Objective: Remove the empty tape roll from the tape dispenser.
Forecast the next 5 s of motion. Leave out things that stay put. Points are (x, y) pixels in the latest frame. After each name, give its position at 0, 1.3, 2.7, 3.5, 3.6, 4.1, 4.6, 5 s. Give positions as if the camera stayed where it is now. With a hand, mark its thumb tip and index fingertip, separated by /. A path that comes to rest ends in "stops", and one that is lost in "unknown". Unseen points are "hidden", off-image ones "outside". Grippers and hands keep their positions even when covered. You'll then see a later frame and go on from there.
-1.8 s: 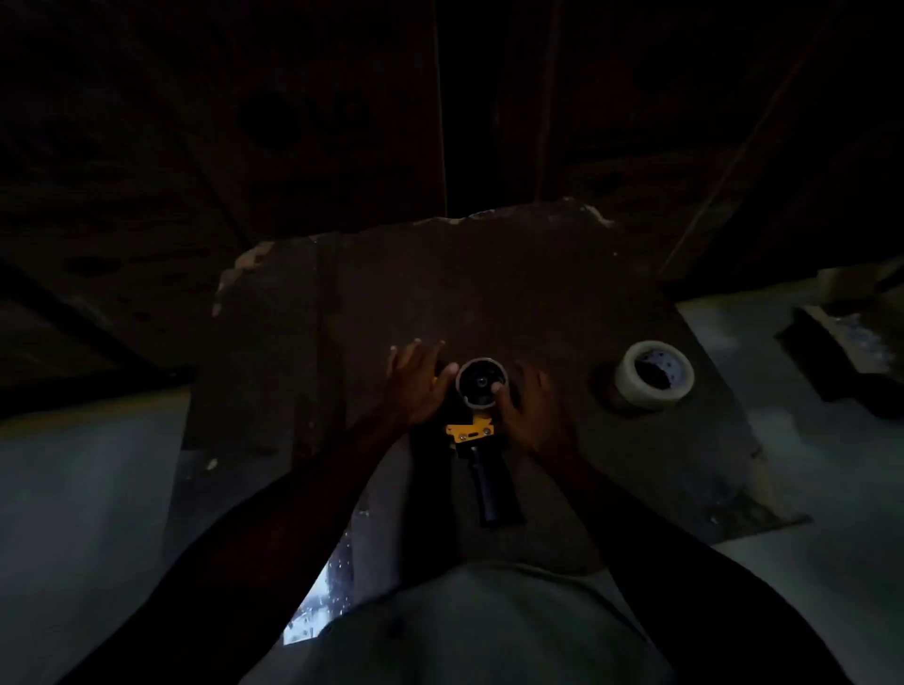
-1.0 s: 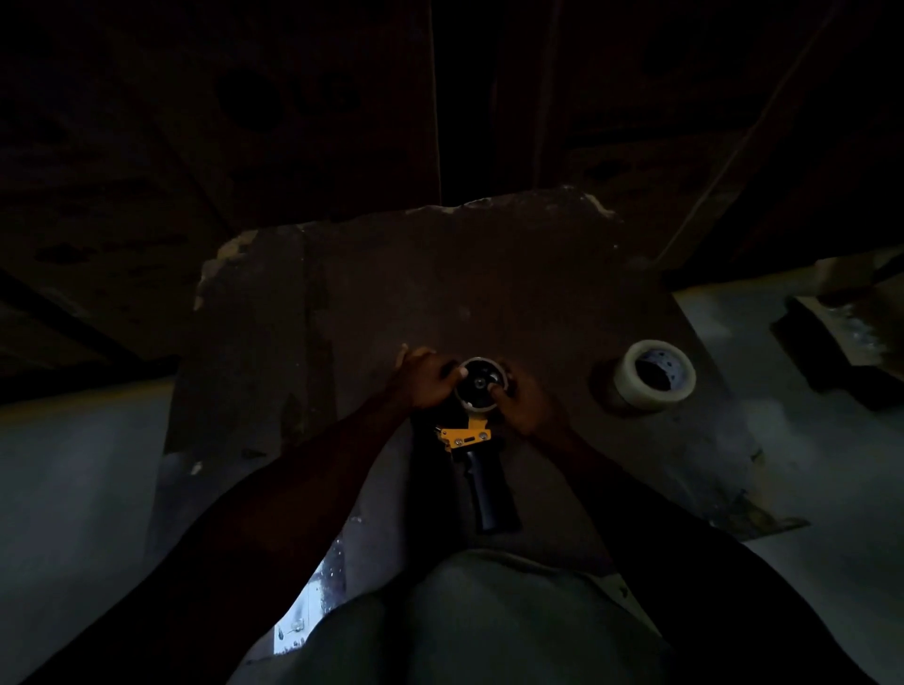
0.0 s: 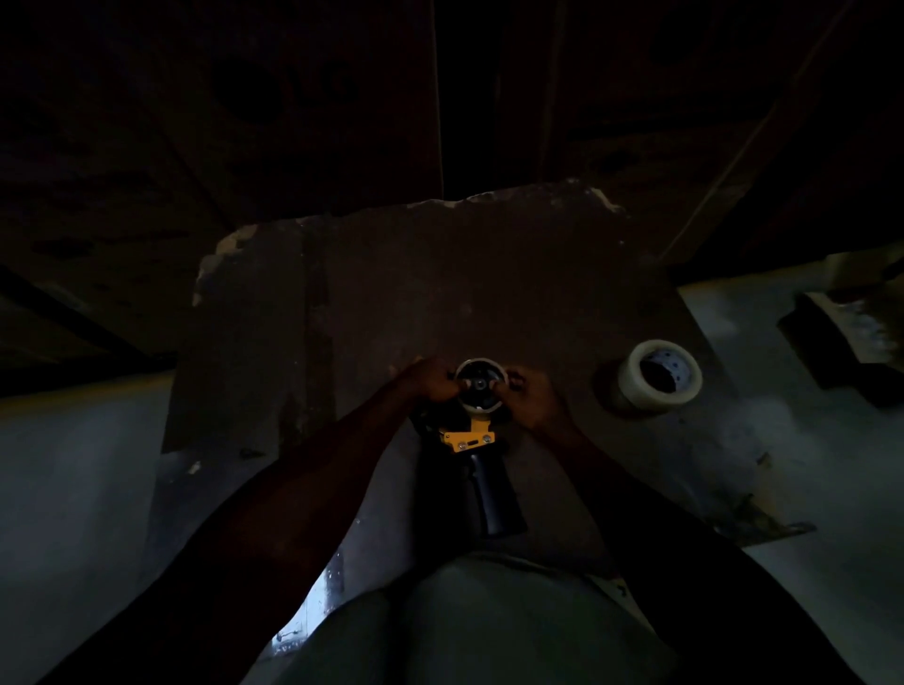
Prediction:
empty cardboard tape core: (482, 386) (482, 383) (486, 380) (510, 369) (524, 379) (626, 451) (674, 483) (682, 476)
left hand: (469, 382)/(457, 384) (474, 384)/(468, 386) (472, 351)/(462, 384) (492, 337)/(486, 374) (498, 346)/(496, 378) (507, 403)/(508, 426) (501, 422)/(506, 433) (465, 435)/(471, 447)
right hand: (491, 389)/(493, 381) (488, 388)/(493, 378) (505, 367)/(494, 374) (532, 353)/(523, 365) (549, 366)/(538, 377) (653, 463)/(649, 465) (705, 490)/(688, 503) (600, 469)/(596, 473)

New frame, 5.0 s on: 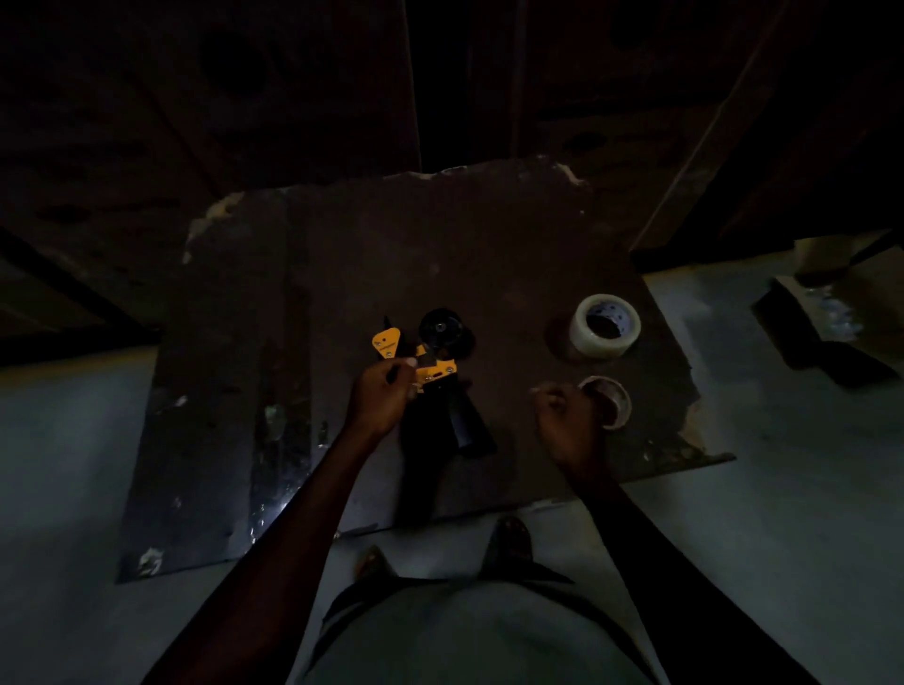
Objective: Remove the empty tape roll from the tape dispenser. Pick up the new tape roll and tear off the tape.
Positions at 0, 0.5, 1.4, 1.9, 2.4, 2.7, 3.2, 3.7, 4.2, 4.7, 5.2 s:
yellow and black tape dispenser: (435, 370) (429, 371) (427, 215) (419, 97) (416, 44) (416, 41) (410, 43) (413, 46) (421, 112) (417, 256) (421, 325)
left hand: (416, 359)/(422, 373) (384, 368)/(394, 381) (357, 208)/(375, 244) (353, 61)/(373, 86) outside/(367, 13) outside/(362, 10) (334, 8)/(352, 15) (345, 69)/(362, 60) (354, 137)/(371, 139) (339, 252)/(345, 252) (342, 289)/(346, 287)
right hand: (537, 396)/(534, 400) (430, 396)/(432, 415) (415, 247)/(411, 262) (404, 136)/(400, 155) (400, 86)/(398, 104) (399, 80)/(397, 99) (393, 84)/(391, 106) (390, 90)/(389, 110) (400, 153)/(398, 174) (406, 285)/(405, 299) (416, 351)/(414, 366)

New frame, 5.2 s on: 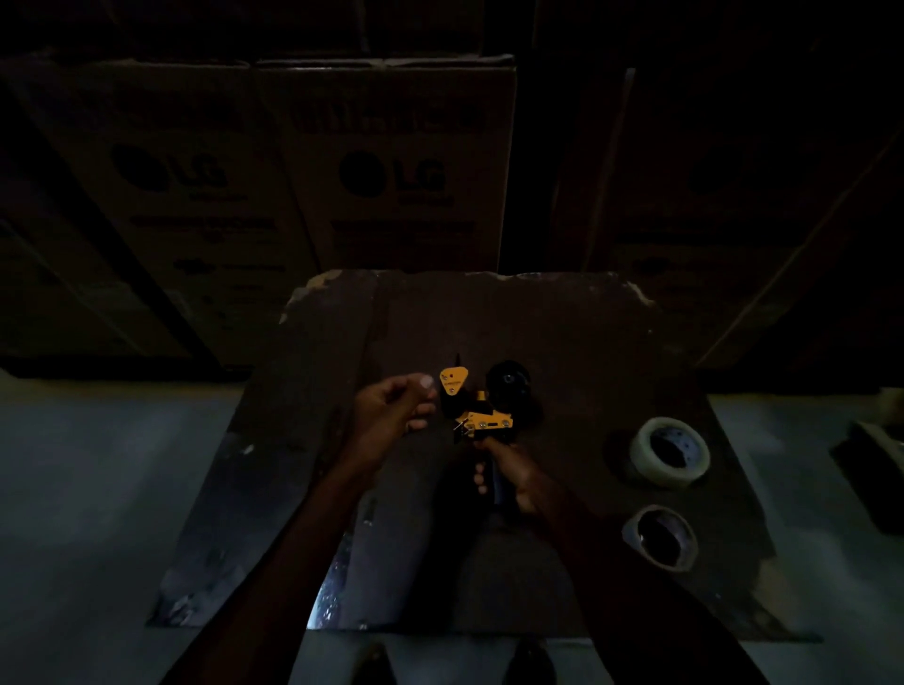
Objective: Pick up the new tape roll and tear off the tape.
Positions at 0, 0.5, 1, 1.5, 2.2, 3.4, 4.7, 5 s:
yellow and black tape dispenser: (484, 419) (482, 434) (480, 440) stops
full roll of clear tape: (670, 452) (670, 452) (670, 452) (670, 452) (681, 447) (626, 407) (516, 357) (516, 358)
left hand: (428, 380)/(431, 379) (429, 383)/(432, 384) (423, 384)/(426, 384) (429, 387)/(432, 387) (530, 397)/(536, 403) (608, 436)/(604, 423) (501, 337)/(513, 348) (505, 347)/(513, 345)
right hand: (477, 445)/(473, 460) (481, 456)/(471, 471) (474, 465)/(468, 478) (521, 454)/(525, 468) (663, 447)/(684, 433) (630, 392)/(625, 395) (523, 346)/(519, 340) (529, 345)/(520, 351)

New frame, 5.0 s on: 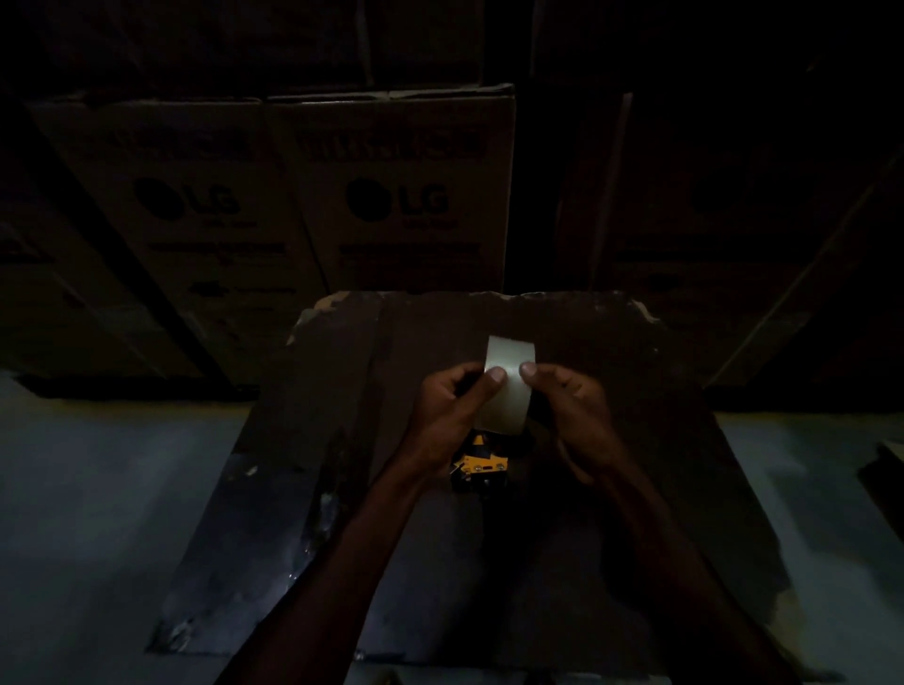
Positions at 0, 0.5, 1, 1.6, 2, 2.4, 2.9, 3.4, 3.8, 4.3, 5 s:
full roll of clear tape: (506, 384) (507, 381) (526, 382) (524, 386) (522, 387) (523, 386) (530, 388) (532, 391) (528, 405) (534, 417) (525, 419)
left hand: (497, 371)/(506, 370) (499, 377)/(507, 372) (514, 373)/(526, 375) (511, 372)/(523, 372) (512, 377)/(519, 372) (509, 368)/(518, 379) (518, 357)/(509, 333) (508, 359)/(512, 347) (478, 353)/(489, 351) (457, 361)/(465, 367) (446, 401)/(450, 397)
right hand: (521, 369)/(513, 376) (514, 381)/(513, 373) (530, 395)/(531, 381) (528, 385)/(527, 368) (527, 372)/(525, 373) (527, 368)/(528, 380) (529, 373)/(532, 376) (528, 373)/(532, 371) (531, 391)/(536, 378) (527, 395)/(532, 366) (523, 444)/(515, 366)

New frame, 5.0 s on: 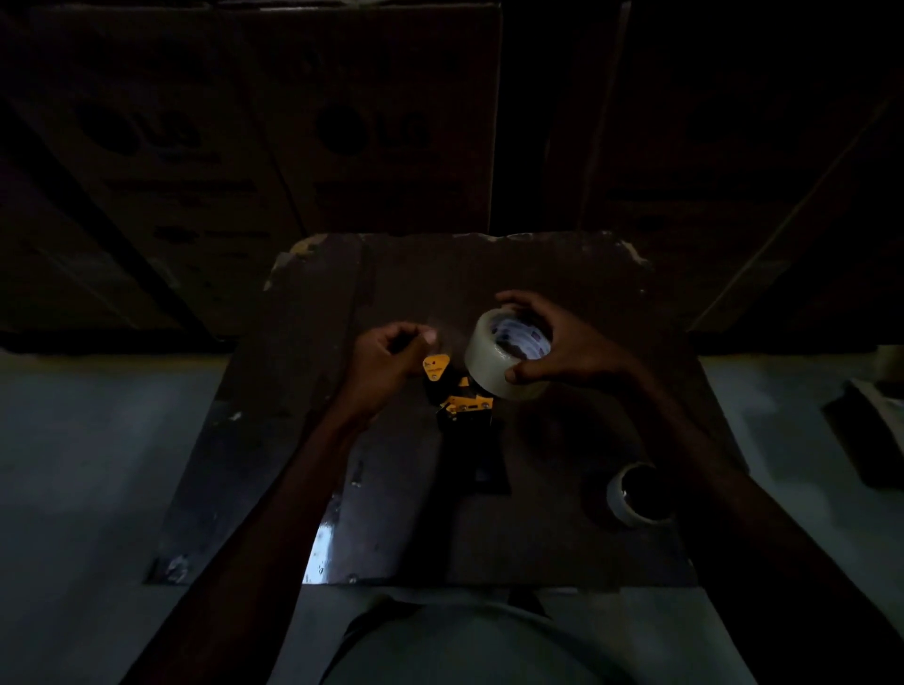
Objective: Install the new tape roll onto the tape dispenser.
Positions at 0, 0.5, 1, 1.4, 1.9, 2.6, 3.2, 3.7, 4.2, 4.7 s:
full roll of clear tape: (510, 352) (491, 357) (483, 358) (480, 357) (481, 356) (488, 357) (489, 352) (489, 365) stops
left hand: (430, 337)/(433, 333) (425, 377)/(425, 370) (426, 384)/(429, 380) (425, 391)/(428, 389) (462, 338)/(458, 339) (460, 346)/(466, 355) (462, 341)/(467, 357) (467, 351)/(461, 373) (469, 353)/(465, 356) (439, 394)/(431, 403)
right hand: (507, 379)/(500, 302) (496, 389)/(477, 321) (489, 386)/(471, 325) (486, 384)/(472, 322) (486, 383)/(470, 315) (509, 348)/(502, 359) (507, 337)/(499, 349) (508, 354)/(502, 371) (504, 351)/(507, 382) (507, 356)/(504, 374)

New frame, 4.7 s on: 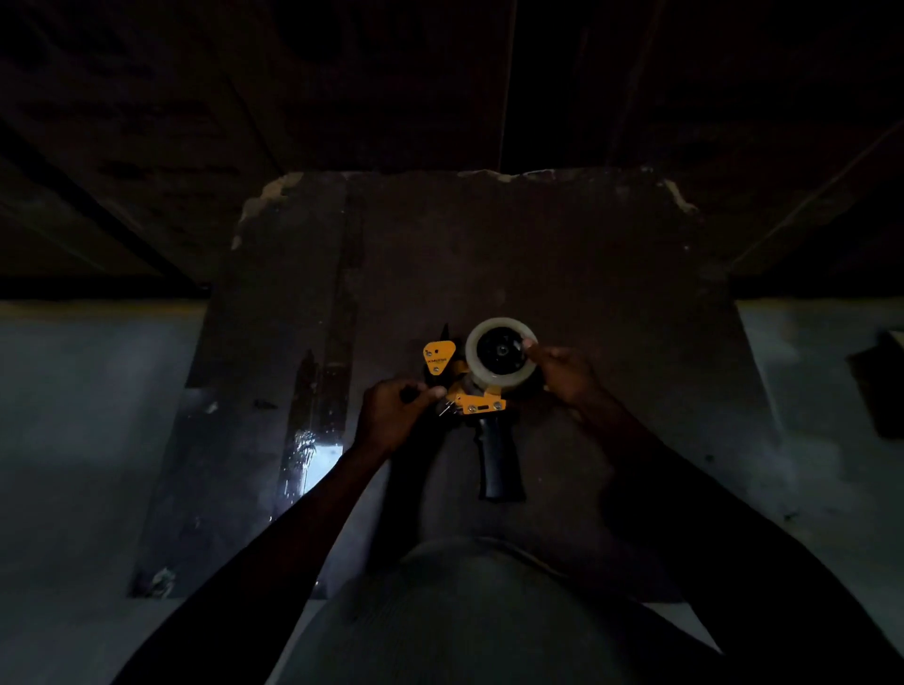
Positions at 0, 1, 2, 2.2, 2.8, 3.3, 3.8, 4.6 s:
yellow and black tape dispenser: (480, 403) (477, 403) (482, 412) (481, 419) (480, 433) (479, 434) (480, 431) (466, 433)
full roll of clear tape: (501, 353) (499, 358) (500, 368) (495, 371) (493, 380) stops
left hand: (443, 391)/(434, 399) (437, 401)/(439, 405) (386, 418)/(386, 424) (383, 398)/(374, 406) (417, 371)/(415, 372) (420, 365)/(420, 372) (436, 387)/(432, 396) (435, 391)/(432, 398)
right hand: (524, 342)/(519, 360) (456, 443)/(463, 451) (474, 450)/(472, 458) (475, 454)/(475, 462) (479, 468)/(477, 476) (480, 468)/(476, 480) (470, 461)/(478, 471) (447, 446)/(452, 430)

